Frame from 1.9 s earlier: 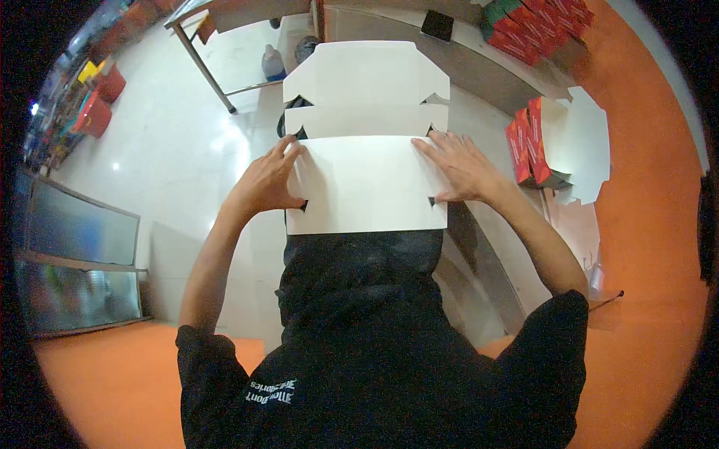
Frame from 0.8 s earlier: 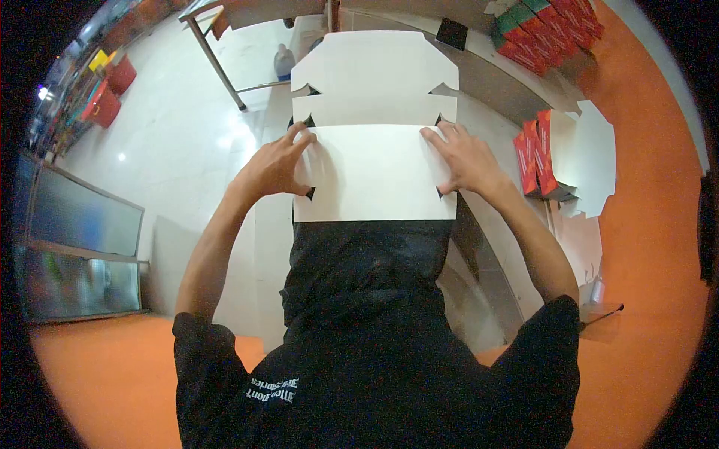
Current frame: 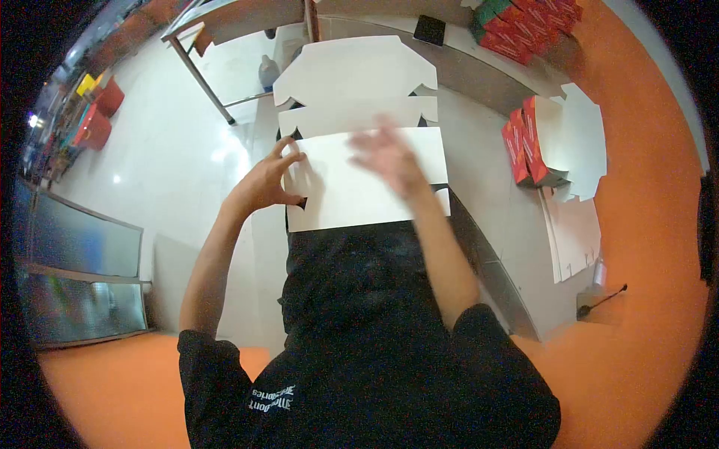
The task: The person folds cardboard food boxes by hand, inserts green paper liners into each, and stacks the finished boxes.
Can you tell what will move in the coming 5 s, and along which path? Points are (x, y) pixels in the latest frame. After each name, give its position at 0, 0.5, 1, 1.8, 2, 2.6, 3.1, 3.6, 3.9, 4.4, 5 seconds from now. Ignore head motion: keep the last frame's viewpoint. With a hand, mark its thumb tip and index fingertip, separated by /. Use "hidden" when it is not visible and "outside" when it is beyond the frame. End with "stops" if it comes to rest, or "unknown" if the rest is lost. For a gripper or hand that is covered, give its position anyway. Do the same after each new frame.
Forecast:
left hand: (297, 202)/(302, 156) (297, 202)/(302, 158) (298, 206)/(302, 159) (296, 203)/(295, 156) (299, 237)/(293, 208) (300, 232)/(300, 206) (308, 230)/(312, 202) (341, 218)/(345, 200) (339, 224)/(344, 203) (344, 190)/(341, 190) (346, 184)/(355, 160)
right hand: (392, 136)/(374, 122) (434, 132)/(422, 127) (445, 137)/(448, 130) (434, 217)/(424, 189) (434, 219)/(426, 191) (430, 220)/(424, 191) (428, 221)/(423, 192) (427, 220)/(423, 194) (409, 226)/(406, 196) (384, 191)/(375, 184) (380, 175)/(384, 146)

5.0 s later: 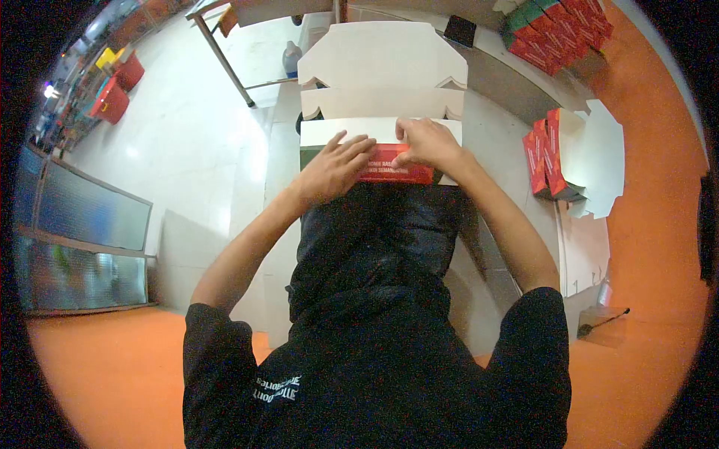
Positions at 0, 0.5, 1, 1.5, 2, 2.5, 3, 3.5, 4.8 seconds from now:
left hand: (362, 172)/(374, 149) (365, 179)/(373, 156) (355, 226)/(361, 214) (308, 216)/(308, 192) (308, 216)/(314, 188) (309, 212)/(311, 191) (307, 214)/(314, 194) (311, 217)/(314, 191) (328, 206)/(310, 197)
right hand: (397, 167)/(404, 138) (399, 172)/(403, 155) (394, 222)/(396, 199) (439, 225)/(443, 196) (441, 220)/(445, 191) (445, 219)/(444, 188) (452, 220)/(448, 190) (339, 195)/(346, 185) (342, 193)/(345, 184)

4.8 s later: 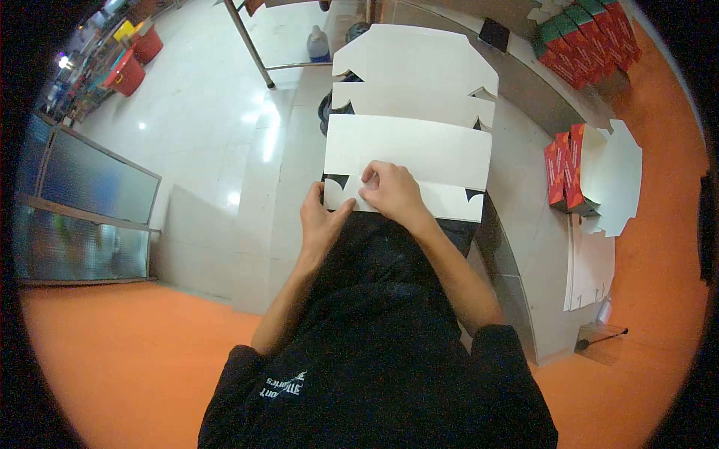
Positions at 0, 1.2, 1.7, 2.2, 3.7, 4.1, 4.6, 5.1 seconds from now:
left hand: (350, 201)/(332, 190) (371, 208)/(374, 192) (351, 211)/(361, 198) (374, 194)/(381, 191) (381, 204)/(384, 202) (378, 205)/(372, 202) (363, 203)/(368, 206) (365, 201)/(370, 202)
right hand: (365, 190)/(369, 181) (380, 194)/(375, 200) (361, 201)/(360, 192) (392, 201)/(381, 184) (401, 212)/(408, 194) (388, 210)/(388, 196) (388, 229)/(387, 215) (481, 208)/(487, 198)

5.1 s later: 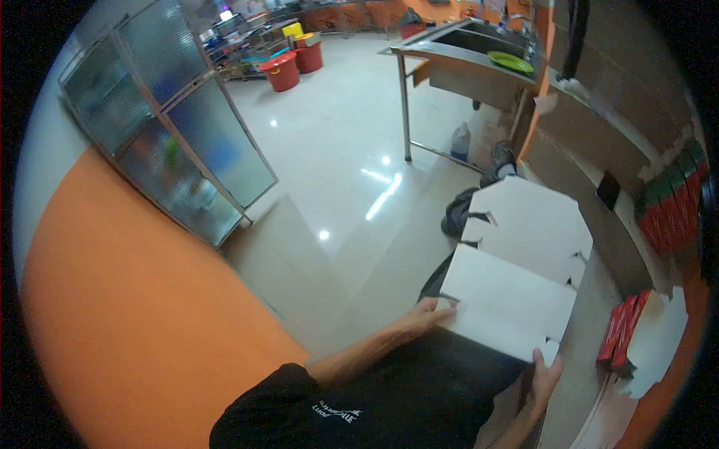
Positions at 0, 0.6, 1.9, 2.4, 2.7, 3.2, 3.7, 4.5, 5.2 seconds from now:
white cardboard box blank: (519, 267) (523, 257) (523, 256) (531, 239) (506, 189) (488, 204) (493, 206) stops
left hand: (455, 309)/(457, 311) (462, 304)/(460, 303) (463, 320)/(456, 306) (478, 282)/(478, 265) (455, 251)/(450, 244) (453, 260)/(443, 260) (454, 261)/(444, 258) (456, 261)/(447, 258) (447, 267)/(443, 266)
right hand: (537, 349)/(545, 342) (542, 332)/(548, 330) (550, 349)/(556, 321) (565, 341)/(576, 317) (551, 281)/(554, 259) (535, 273)/(536, 257) stops

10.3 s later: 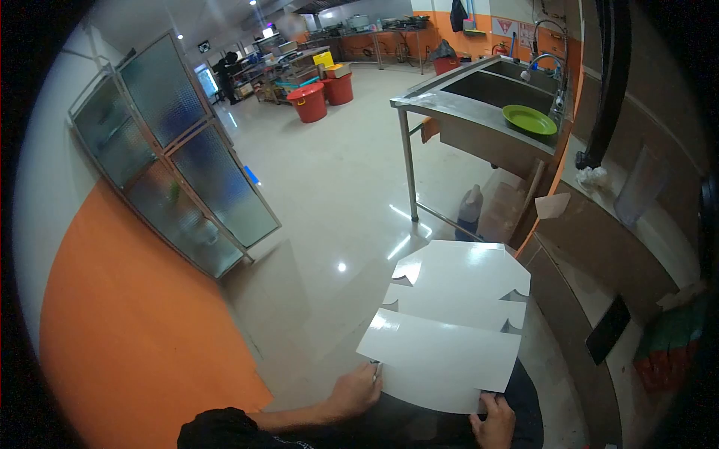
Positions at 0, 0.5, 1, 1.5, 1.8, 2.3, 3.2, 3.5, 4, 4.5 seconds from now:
white cardboard box blank: (452, 324) (458, 324) (450, 325) (419, 337) (409, 341) (388, 362) (377, 373) (381, 368) (380, 377) (379, 377)
left hand: (383, 381)/(374, 374) (405, 380)/(380, 374) (379, 374)/(376, 368) (354, 393)/(354, 387) (346, 399)/(345, 394) (323, 405)/(321, 407) (311, 397)/(314, 390) (313, 399)/(316, 394) (309, 396)/(314, 393) (311, 391)/(318, 380)
right hand: (473, 414)/(485, 394) (473, 416)/(485, 396) (474, 414)/(484, 395) (448, 430)/(465, 408) (445, 425)/(466, 410) (412, 442)/(430, 431) outside (387, 435)/(393, 437) outside/(382, 434) outside/(364, 442)

